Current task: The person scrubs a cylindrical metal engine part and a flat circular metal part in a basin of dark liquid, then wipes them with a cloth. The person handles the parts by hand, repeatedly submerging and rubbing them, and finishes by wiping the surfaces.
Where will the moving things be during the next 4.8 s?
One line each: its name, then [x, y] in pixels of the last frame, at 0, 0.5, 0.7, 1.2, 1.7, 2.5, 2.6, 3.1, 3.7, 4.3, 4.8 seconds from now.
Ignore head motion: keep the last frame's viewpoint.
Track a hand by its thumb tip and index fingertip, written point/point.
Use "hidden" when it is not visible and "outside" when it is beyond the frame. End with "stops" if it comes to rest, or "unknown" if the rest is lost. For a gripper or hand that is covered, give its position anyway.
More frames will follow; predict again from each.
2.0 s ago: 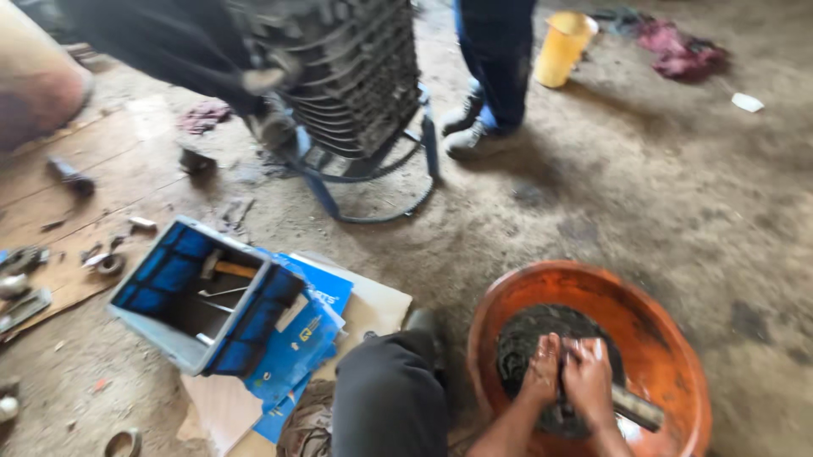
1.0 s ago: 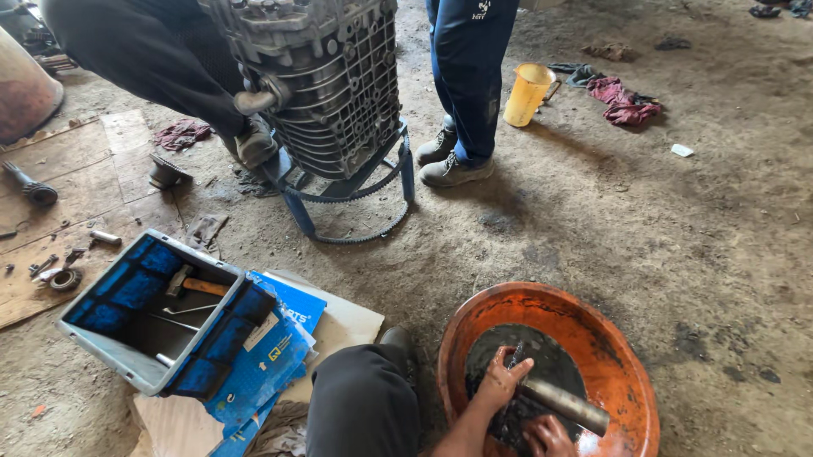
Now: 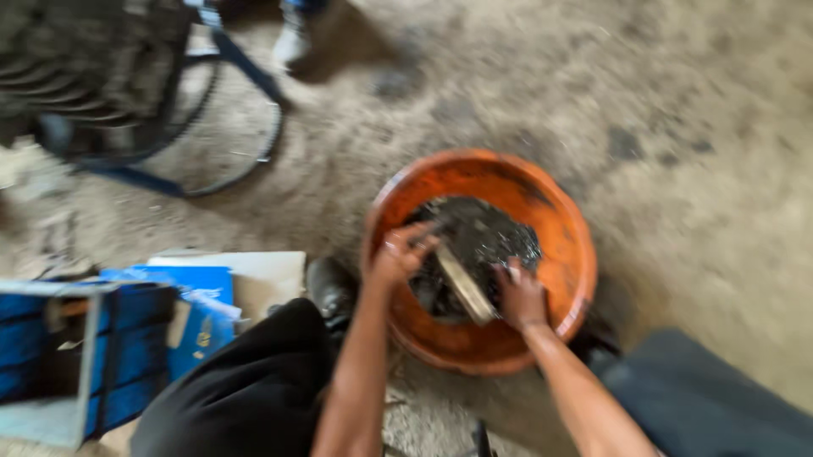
metal shaft with round gear end: [451, 267] [437, 282] [442, 280] [445, 286] [436, 281] [432, 274] [430, 279] [428, 286] [419, 284] [418, 270] [423, 277]
dark soaked cloth rag: [493, 287] [483, 288] [472, 252] [452, 230] [460, 275] [432, 220] [434, 229] [431, 240] [426, 250] [449, 228] [435, 243]
left hand: [438, 242]/[437, 227] [447, 251]/[431, 234] [451, 248]/[444, 231] [443, 250]/[437, 240] [435, 248]/[431, 225] [429, 242]/[417, 235] [431, 245]/[416, 236] [429, 251]/[412, 238] [418, 253]/[398, 238] [416, 231]/[398, 223] [425, 237]/[407, 225]
right hand: [510, 290]/[500, 268] [488, 282]/[486, 269] [477, 244]/[480, 241] [464, 215]/[461, 223] [475, 248]/[495, 241] [448, 203]/[447, 202] [445, 206]/[442, 211] [452, 215]/[443, 220] [448, 237]/[449, 235] [443, 236]/[454, 217] [456, 243]/[452, 231]

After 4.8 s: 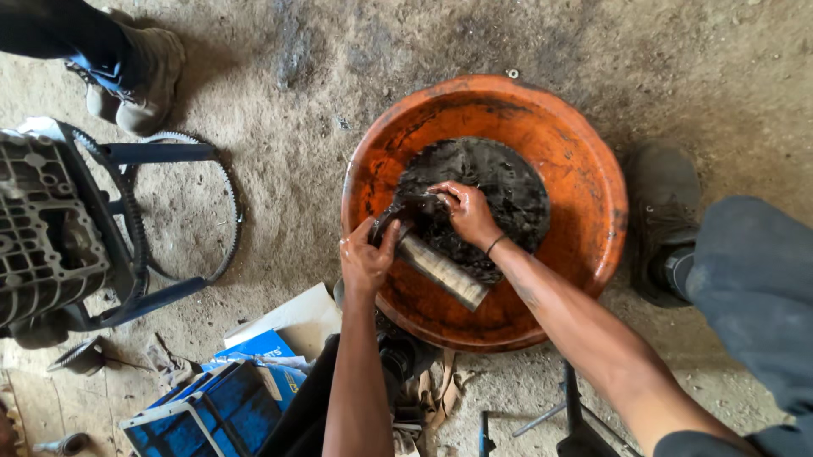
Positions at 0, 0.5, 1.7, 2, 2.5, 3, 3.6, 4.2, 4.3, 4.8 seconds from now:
metal shaft with round gear end: [419, 254] [412, 263] [369, 251] [368, 251] [374, 249] [380, 245] [378, 235] [408, 226] [409, 225] [401, 226]
dark soaked cloth rag: [424, 208] [443, 210] [391, 200] [391, 203] [416, 246] [432, 203] [388, 186] [406, 190] [409, 195] [413, 186]
left hand: [396, 217]/[376, 215] [424, 224]/[401, 203] [357, 202]/[369, 191] [346, 206]/[365, 186] [341, 211]/[376, 177] [352, 209]/[375, 182] [359, 198]/[377, 171] [383, 181]/[406, 148] [382, 179]/[403, 145] [376, 175]/[395, 142]
right hand: [445, 195]/[434, 186] [449, 191]/[442, 191] [396, 228]/[394, 216] [398, 205]/[389, 192] [414, 253]/[408, 244] [432, 199]/[430, 192] [385, 190]/[389, 181] [400, 189]/[401, 182] [420, 216]/[414, 209] [407, 187]/[405, 180]

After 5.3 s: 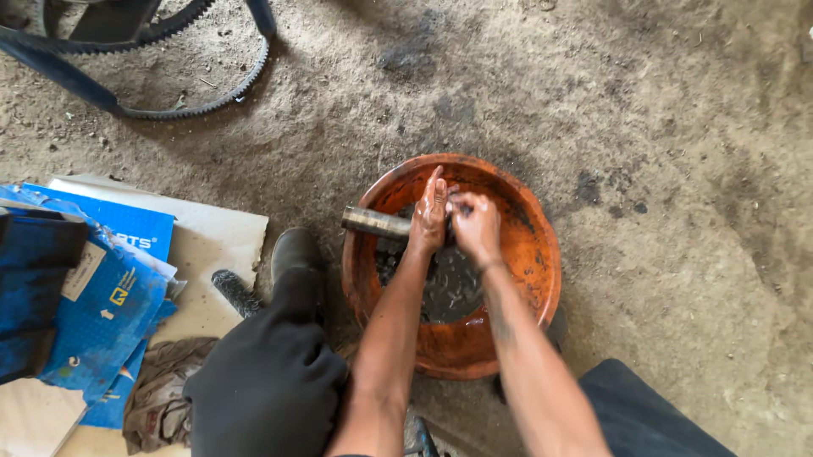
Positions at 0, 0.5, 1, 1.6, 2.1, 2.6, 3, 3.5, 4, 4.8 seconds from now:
metal shaft with round gear end: [400, 228] [404, 224] [418, 228] [415, 238] [420, 241] [417, 239] [415, 241] [421, 239] [433, 255] [416, 239]
dark soaked cloth rag: [456, 211] [460, 202] [459, 264] [451, 283] [462, 273] [479, 292] [465, 293] [473, 293] [485, 221] [454, 208]
left hand: [442, 181]/[441, 166] [441, 188]/[439, 173] [453, 180]/[455, 172] [443, 189]/[453, 182] [455, 192]/[462, 188] [470, 197]/[466, 196] [465, 198]/[464, 198] [471, 194]/[469, 197] [482, 226]/[481, 207] [480, 215]/[456, 194]
right hand: [452, 204]/[457, 200] [455, 208]/[459, 205] [463, 248]/[466, 243] [452, 277]/[455, 269] [459, 266]/[465, 260] [485, 279]/[492, 255] [472, 291]/[477, 258] [489, 275]/[486, 264] [482, 208]/[479, 206] [466, 202]/[455, 197]

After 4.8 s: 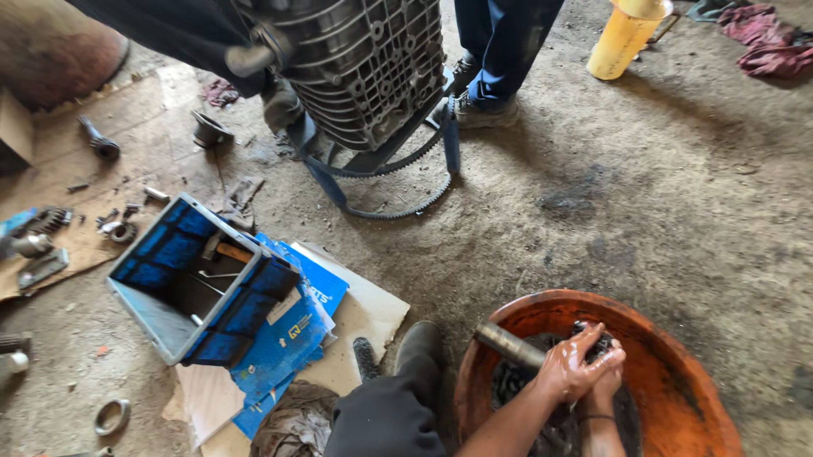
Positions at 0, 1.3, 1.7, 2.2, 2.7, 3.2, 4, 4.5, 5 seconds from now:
dark soaked cloth rag: [594, 345] [594, 418] [603, 427] [579, 381] [587, 384] [589, 385] [620, 433] [576, 379] [583, 386]
left hand: [614, 358]/[595, 328] [612, 349]/[601, 328] [598, 348]/[595, 337] [603, 357]/[606, 340] [592, 358]/[605, 340] [582, 354]/[593, 337] stops
right hand: [610, 343]/[599, 334] [566, 423]/[576, 396] [581, 447]/[595, 424] [572, 392]/[587, 379] [577, 397]/[590, 377] [579, 396]/[591, 371] [584, 436]/[609, 408] [571, 374]/[577, 370] [559, 394]/[566, 380]

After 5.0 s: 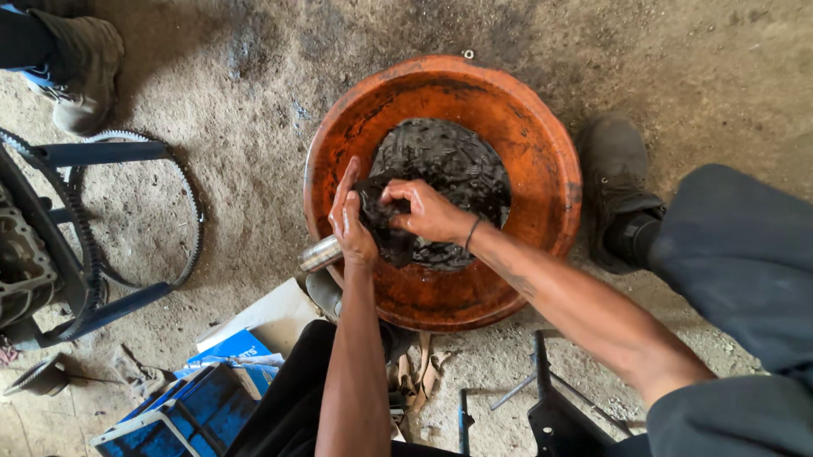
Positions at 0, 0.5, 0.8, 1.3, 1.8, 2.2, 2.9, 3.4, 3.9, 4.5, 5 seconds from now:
metal shaft with round gear end: [354, 240] [353, 239] [357, 239] [353, 238] [355, 238] [355, 238] [340, 232] [350, 232] [346, 231] [346, 233] [352, 237]
dark soaked cloth rag: [385, 206] [447, 176] [468, 167] [468, 167] [468, 167] [468, 167] [468, 167] [473, 171] [400, 184] [391, 180] [406, 196]
left hand: [350, 192]/[352, 164] [330, 191]/[352, 166] [330, 191]/[353, 163] [338, 188]/[363, 165] [329, 189]/[358, 160] [320, 193]/[353, 160] [316, 189]/[342, 160] [328, 176]/[350, 156] [349, 175]/[354, 158] stops
right hand: [392, 224]/[383, 211] [448, 188]/[445, 173] [395, 201]/[398, 188] [370, 214]/[379, 211] [407, 192]/[415, 193] [396, 199]/[399, 201] outside [458, 201]/[445, 175] [410, 193]/[399, 175] [405, 184]/[397, 175] [407, 192]/[393, 186]

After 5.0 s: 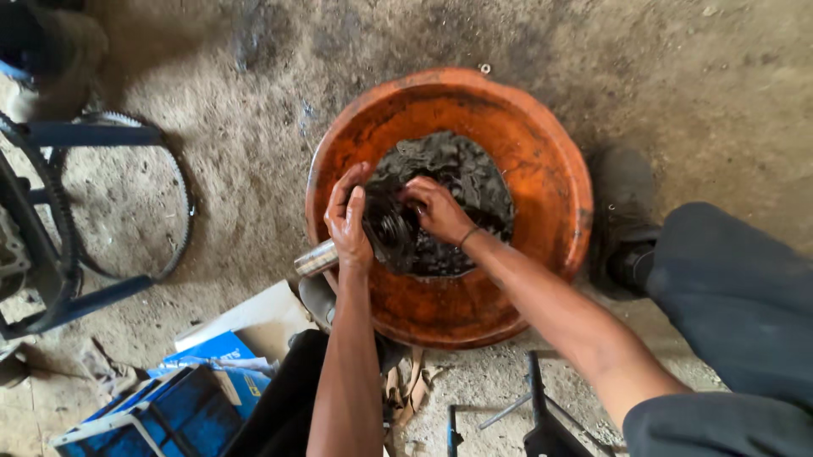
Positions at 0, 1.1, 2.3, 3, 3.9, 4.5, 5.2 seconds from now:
dark soaked cloth rag: [409, 203] [412, 197] [424, 186] [412, 177] [423, 231] [422, 221] [398, 201]
right hand: [409, 197]/[396, 190] [414, 198]/[405, 185] [423, 186]/[418, 172] [421, 188]/[413, 167] [417, 223]/[413, 211] [422, 220]/[418, 210] [405, 200]/[404, 190]

